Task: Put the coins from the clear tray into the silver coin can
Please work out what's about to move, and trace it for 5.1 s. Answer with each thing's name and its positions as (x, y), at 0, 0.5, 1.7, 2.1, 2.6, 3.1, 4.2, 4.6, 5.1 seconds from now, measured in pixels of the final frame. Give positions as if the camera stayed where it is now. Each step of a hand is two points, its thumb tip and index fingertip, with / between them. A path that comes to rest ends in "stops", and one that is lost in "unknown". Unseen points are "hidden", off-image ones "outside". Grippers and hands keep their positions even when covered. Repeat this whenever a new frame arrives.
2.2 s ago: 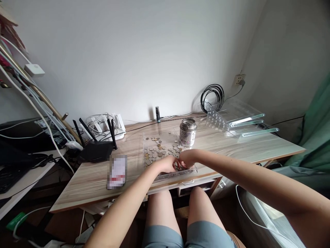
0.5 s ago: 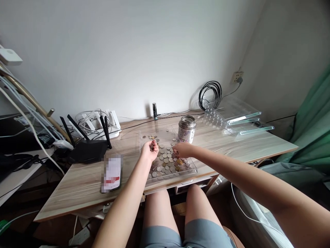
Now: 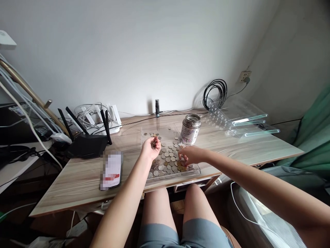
handful of mixed coins: (154, 144) (155, 148) (144, 155) (145, 155) (145, 155) (153, 146) (158, 137) stops
left hand: (155, 139)/(155, 137) (157, 143)/(157, 141) (145, 148)/(143, 150) (146, 148)/(144, 149) (146, 148)/(144, 149) (154, 141)/(155, 139) (162, 135)/(162, 131) (160, 134)/(162, 133) (160, 135)/(160, 133)
right hand: (186, 165)/(181, 160) (188, 168)/(186, 165) (171, 166)/(167, 162) (172, 170)/(170, 167) (167, 174)/(162, 176) (160, 146)/(160, 147) (179, 117)/(177, 116) (176, 120)/(173, 120) (188, 114)/(186, 114)

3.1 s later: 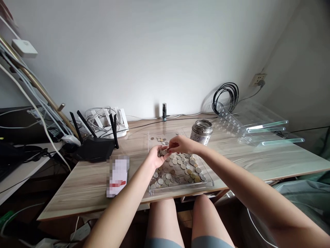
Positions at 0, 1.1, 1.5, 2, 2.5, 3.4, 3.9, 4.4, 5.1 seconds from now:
handful of mixed coins: (161, 153) (167, 143) (166, 144) (165, 144) (167, 145) (166, 144) (166, 146) (168, 144) (169, 145)
left hand: (162, 147)/(164, 145) (171, 141)/(171, 137) (169, 140)/(171, 138) (168, 141)/(168, 139) (169, 138)/(171, 140) (168, 139)/(170, 139) (169, 144)/(170, 140) (171, 140)/(170, 139) (172, 143)/(173, 140)
right hand: (170, 154)/(169, 154) (190, 123)/(187, 122) (186, 126)/(183, 125) (199, 120)/(197, 120) (188, 126)/(186, 126) (169, 138)/(168, 140) (205, 122)/(204, 122) (173, 138)/(171, 138) (204, 121)/(203, 122)

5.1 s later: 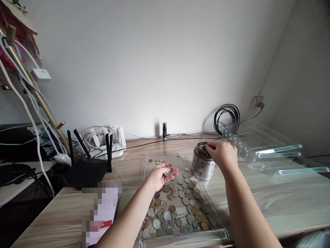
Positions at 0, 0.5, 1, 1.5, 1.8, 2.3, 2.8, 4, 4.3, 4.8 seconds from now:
left hand: (171, 170)/(172, 166) (169, 165)/(171, 163) (168, 171)/(171, 166) (169, 166)/(171, 162) (168, 165)/(170, 164) (170, 170)/(171, 164) (168, 166)/(170, 165) (162, 161)/(167, 164) (168, 165)/(171, 164) (170, 164)/(172, 165)
right hand: (206, 145)/(206, 145) (172, 167)/(170, 169) (207, 146)/(207, 148) (170, 166)/(168, 166) (176, 158)/(175, 159) (208, 146)/(206, 145) (172, 168)/(170, 169) (171, 165)/(168, 167) (172, 163)/(171, 165) (172, 159)/(170, 163)

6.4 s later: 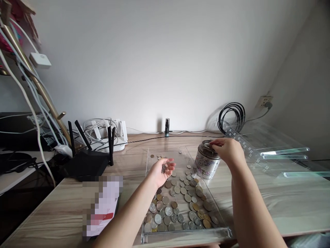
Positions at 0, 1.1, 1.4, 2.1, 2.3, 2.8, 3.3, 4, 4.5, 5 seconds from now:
left hand: (168, 161)/(172, 160) (166, 157)/(171, 162) (168, 158)/(175, 160) (168, 158)/(175, 160) (165, 156)/(173, 158) (160, 151)/(172, 155) (167, 159)/(174, 160) (161, 153)/(171, 155) (161, 150)/(171, 150) (150, 151)/(152, 150)
right hand: (213, 146)/(210, 144) (171, 169)/(167, 172) (205, 140)/(200, 139) (212, 144)/(211, 144) (206, 142)/(204, 139) (169, 168)/(167, 170) (201, 141)/(200, 143) (196, 145)/(193, 142) (201, 142)/(198, 143) (212, 142)/(212, 144)

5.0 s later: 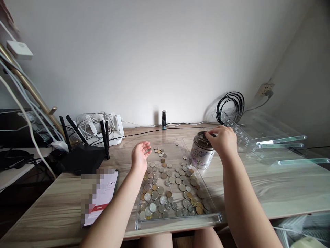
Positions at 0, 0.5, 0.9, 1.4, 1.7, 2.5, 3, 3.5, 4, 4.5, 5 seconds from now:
handful of gold and silver coins: hidden hidden hidden hidden hidden (151, 212) (151, 213) (152, 211) (160, 209) (164, 197) (153, 161)
left hand: (144, 145)/(146, 143) (146, 145)/(148, 144) (150, 148)/(153, 144) (149, 145)/(150, 145) (154, 148)/(153, 148) (153, 148)/(153, 148) (153, 149)/(154, 148) (153, 150)/(153, 149) (153, 150)/(154, 150) (152, 148)/(157, 148) (153, 157)/(154, 156)
right hand: (207, 133)/(207, 135) (205, 131)/(204, 130) (161, 156)/(161, 150) (146, 167)/(145, 156) (154, 208)/(148, 185) (156, 219)/(140, 206) (156, 217)/(145, 211) (155, 215)/(150, 216) (168, 217)/(154, 218) (165, 202)/(160, 201) (159, 163)/(159, 163)

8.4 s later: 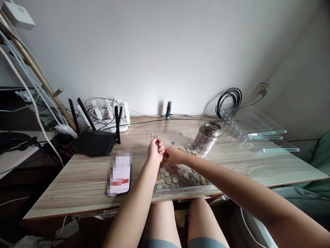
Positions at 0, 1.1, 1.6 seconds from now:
right hand: (165, 161)/(167, 161) (166, 174)/(161, 170) (170, 164)/(172, 162)

